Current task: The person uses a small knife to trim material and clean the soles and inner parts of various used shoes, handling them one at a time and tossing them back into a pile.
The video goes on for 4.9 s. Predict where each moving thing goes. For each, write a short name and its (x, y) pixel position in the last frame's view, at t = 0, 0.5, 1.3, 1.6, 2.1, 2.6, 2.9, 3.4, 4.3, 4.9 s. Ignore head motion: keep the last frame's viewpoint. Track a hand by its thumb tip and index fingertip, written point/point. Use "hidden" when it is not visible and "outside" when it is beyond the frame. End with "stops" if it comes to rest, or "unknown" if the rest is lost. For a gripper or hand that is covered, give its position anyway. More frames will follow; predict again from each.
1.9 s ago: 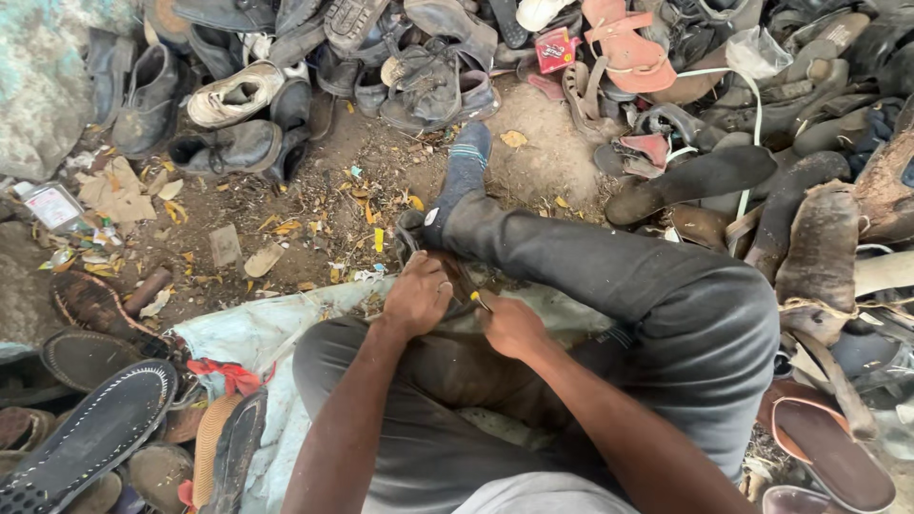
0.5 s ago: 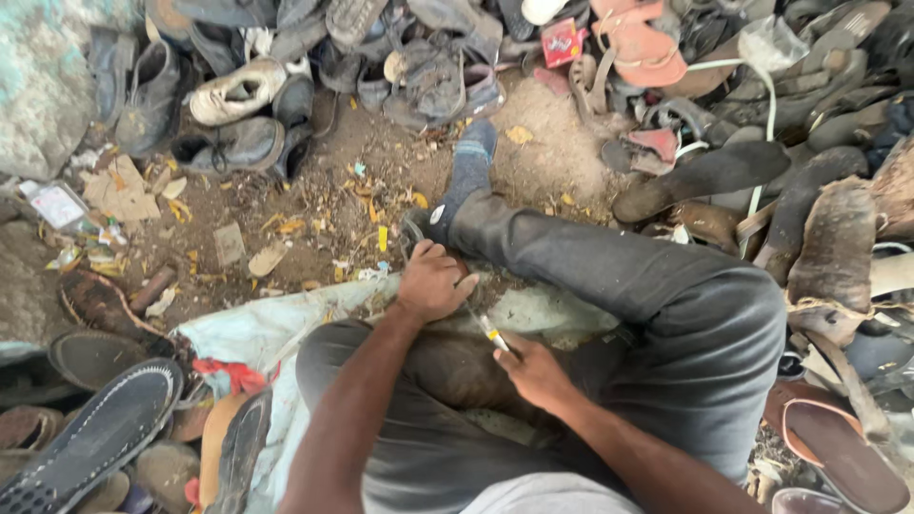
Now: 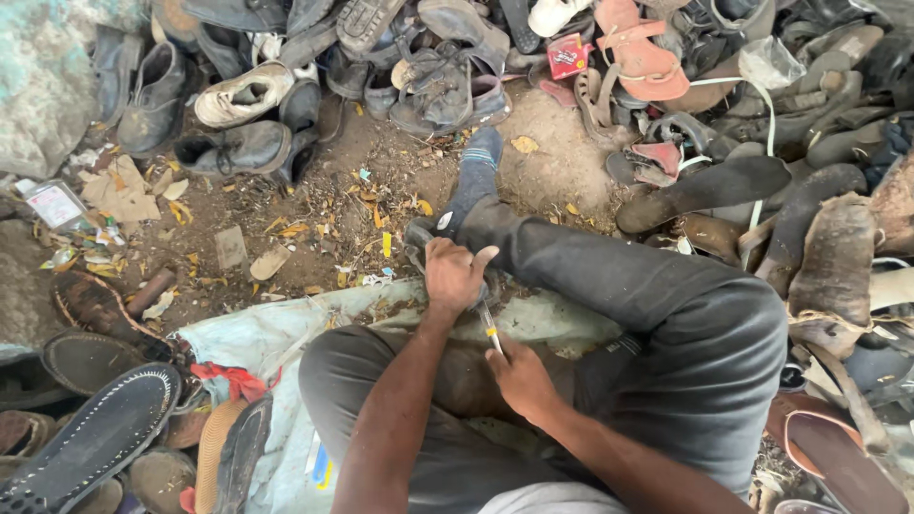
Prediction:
small knife with yellow band: (490, 330) (484, 321) (480, 313) (512, 300) (489, 281) (479, 300) (473, 303) (472, 315) (487, 300) (529, 273)
dark leather shoe upper: (436, 257) (440, 254) (448, 264) (445, 265) (435, 261) (428, 269) (427, 272) (426, 272) (446, 245) (476, 236)
left hand: (495, 251)/(468, 272) (485, 237)/(468, 267) (459, 284)/(474, 268) (482, 288)/(471, 257) (471, 257)/(443, 244) (451, 261)/(441, 251) (447, 264)/(441, 246) (444, 269)/(437, 253) (463, 240)/(456, 229) (506, 193)/(476, 194)
right hand: (490, 348)/(490, 331) (479, 343)/(475, 330) (481, 324)/(480, 323) (516, 315)/(514, 301) (494, 299)/(494, 285) (481, 310)/(481, 304) (477, 317)/(476, 305) (477, 333)/(475, 311) (495, 319)/(493, 299) (538, 296)/(542, 274)

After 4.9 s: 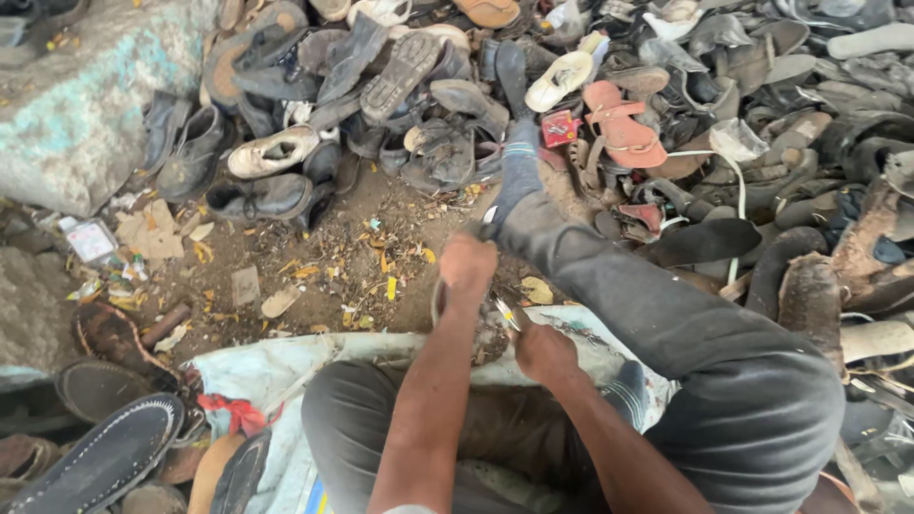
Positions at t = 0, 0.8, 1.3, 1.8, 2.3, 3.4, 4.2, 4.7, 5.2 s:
small knife with yellow band: (508, 314) (517, 320) (501, 318) (495, 332) (508, 362) (492, 417) (490, 402) (502, 382) (499, 374)
dark leather shoe upper: (460, 278) (478, 307) (482, 304) (478, 307) (472, 311) (457, 315) (459, 305) (407, 342) (398, 353)
left hand: (488, 240)/(461, 240) (474, 270)/(464, 269) (464, 293)/(457, 285) (452, 305)/(447, 282) (448, 303)/(445, 287) (450, 296)/(449, 280) (483, 339)/(493, 325) (431, 378)/(438, 365) (458, 393)/(439, 363)
right hand: (517, 336)/(522, 316) (521, 337)/(517, 320) (509, 334)/(508, 321) (515, 355)/(504, 328) (518, 378)/(514, 364) (488, 436)/(485, 436) (486, 425)/(491, 405) (500, 395)/(506, 373) (502, 395)/(502, 373)

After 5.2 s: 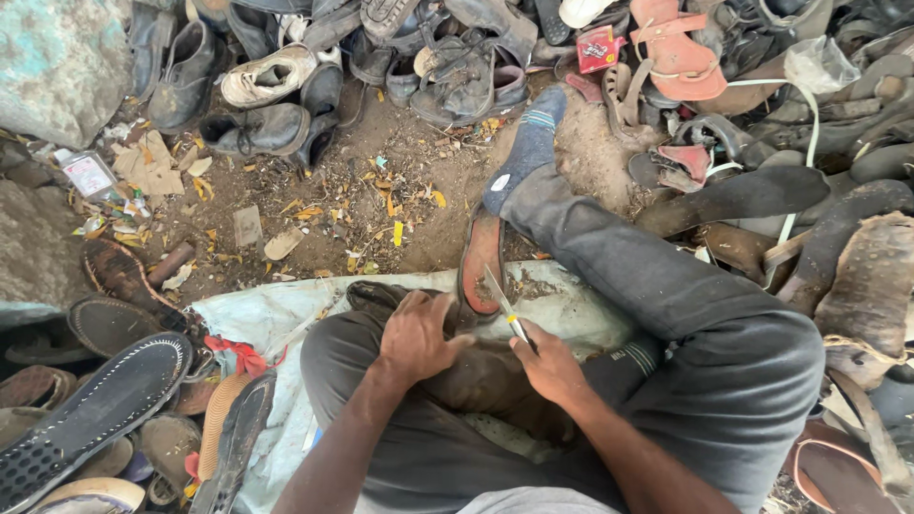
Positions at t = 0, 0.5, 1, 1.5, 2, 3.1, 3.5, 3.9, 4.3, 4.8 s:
small knife with yellow band: (511, 318) (491, 304) (513, 318) (511, 332) hidden (561, 326) (534, 310) (532, 313) (529, 298) (529, 288)
dark leather shoe upper: (388, 303) (390, 297) (406, 291) (409, 298) (409, 296) (416, 310) (416, 310) (416, 310) (449, 302) hidden
reddish-brown insole: (481, 264) (481, 264) (481, 264) (481, 264) (481, 264) (500, 265) (485, 250) (421, 258) (448, 244) outside
left hand: (467, 337)/(449, 305) (463, 319)/(456, 319) (477, 335)/(469, 329) (479, 340)/(472, 338) (503, 333)/(486, 318) (489, 288)/(482, 264) (488, 263)/(471, 244) (411, 277)/(405, 274) (439, 268)/(414, 255) (880, 219)/(836, 132)
right hand: (513, 340)/(515, 318) (499, 318)/(489, 292) (529, 327)/(507, 309) (534, 357)/(535, 351) (532, 357)/(524, 323) (574, 343)/(560, 338) (544, 328)/(535, 310) (549, 332)/(536, 314) (537, 315)/(529, 305) (536, 309)/(536, 294)

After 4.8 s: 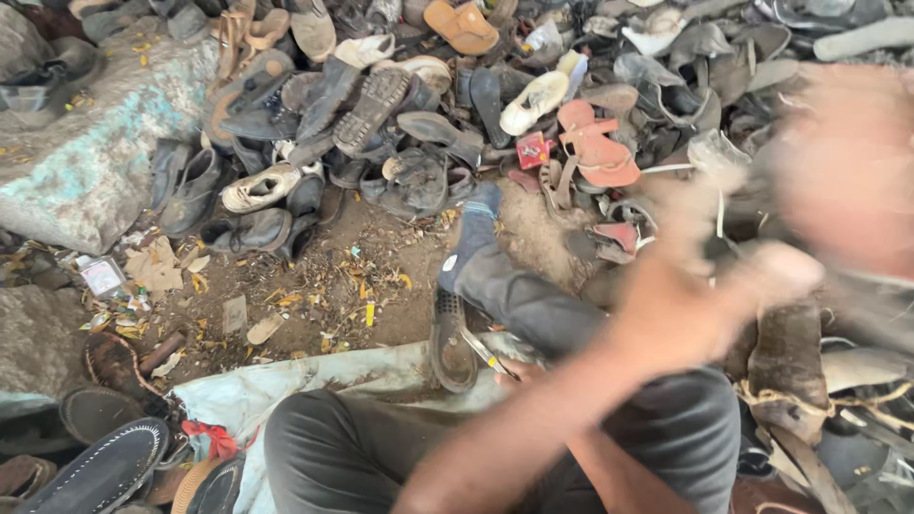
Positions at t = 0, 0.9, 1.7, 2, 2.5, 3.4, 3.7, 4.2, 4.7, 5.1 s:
small knife with yellow band: (491, 361) (506, 347) (609, 195) (555, 245) (516, 338) (508, 363) (511, 351) (506, 348) (503, 344) (503, 324)
dark rubber shoe sole: (453, 337) (340, 357) hidden hidden hidden hidden hidden hidden hidden hidden
brown strapped sandal: (558, 188) (558, 188) (573, 197) (524, 231) (425, 318) (465, 316) (464, 317) (452, 319) stops
left hand: (711, 279)/(673, 213) (301, 416)/(309, 388) (425, 352)/(416, 341) (434, 339)/(432, 329) (438, 334)/(422, 320) (467, 323)/(453, 308) (474, 326)/(457, 319) (454, 313)/(442, 317) stops
right hand: (498, 382)/(499, 368) (511, 370)/(511, 344) (588, 211)/(602, 207) (547, 269)/(531, 270) (499, 375)/(509, 370) (513, 381)/(520, 373) (516, 374)/(519, 351) (515, 367)/(514, 345) (510, 361)/(511, 340) (517, 331)/(525, 337)

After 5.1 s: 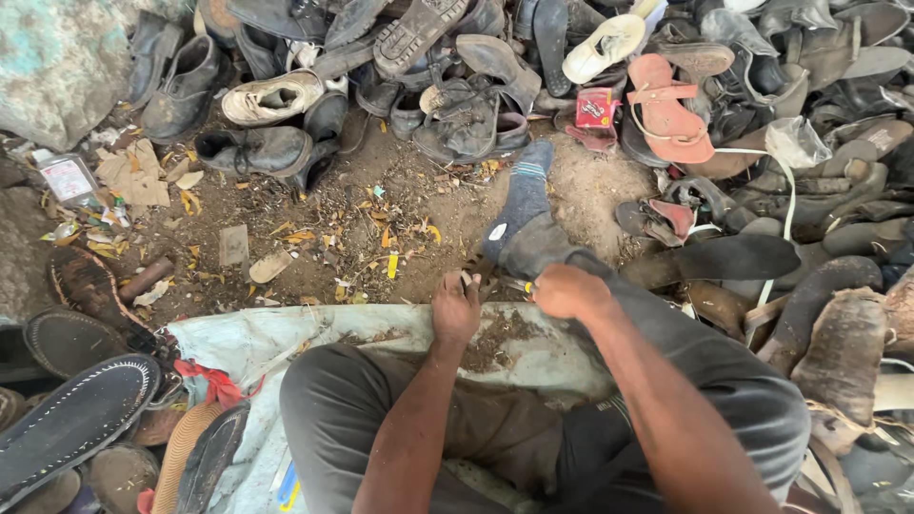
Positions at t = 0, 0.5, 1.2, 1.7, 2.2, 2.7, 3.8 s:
small knife with yellow band: (527, 287) (529, 297) (515, 310) (494, 313) (504, 329) (492, 335) (503, 348)
left hand: (477, 276)/(464, 278) (479, 279)/(467, 277) (477, 277)/(463, 281) (468, 271)/(463, 280) (449, 262)/(462, 272) (457, 263)/(463, 271) (483, 307)/(477, 306)
right hand: (542, 297)/(548, 303) (541, 308)/(539, 313) (521, 324)/(515, 318) (496, 329)/(502, 329) (504, 340)/(507, 332) (496, 355)/(497, 344) (502, 364)/(508, 360)

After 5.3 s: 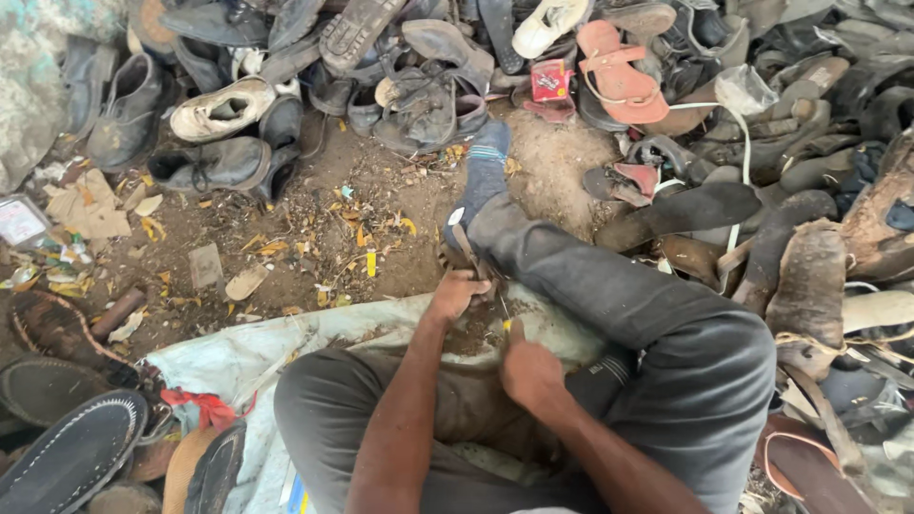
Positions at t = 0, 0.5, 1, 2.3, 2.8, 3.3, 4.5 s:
small knife with yellow band: (507, 324) (495, 330) (499, 326) (491, 296) (480, 300) (480, 300) (482, 351)
brown strapped sandal: (468, 264) (470, 269) (469, 257) (461, 265) (452, 262) (444, 258) (437, 274)
left hand: (492, 279)/(493, 285) (479, 269)/(477, 275) (472, 291)/(481, 260) (471, 267)/(463, 272) (462, 260)/(453, 267) (449, 255)/(443, 263) (426, 253)/(429, 260)
right hand: (510, 361)/(518, 329) (492, 349)/(499, 329) (501, 348)/(504, 324) (493, 312)/(493, 297) (488, 321)/(494, 309) (485, 319)/(483, 295) (490, 370)/(490, 357)

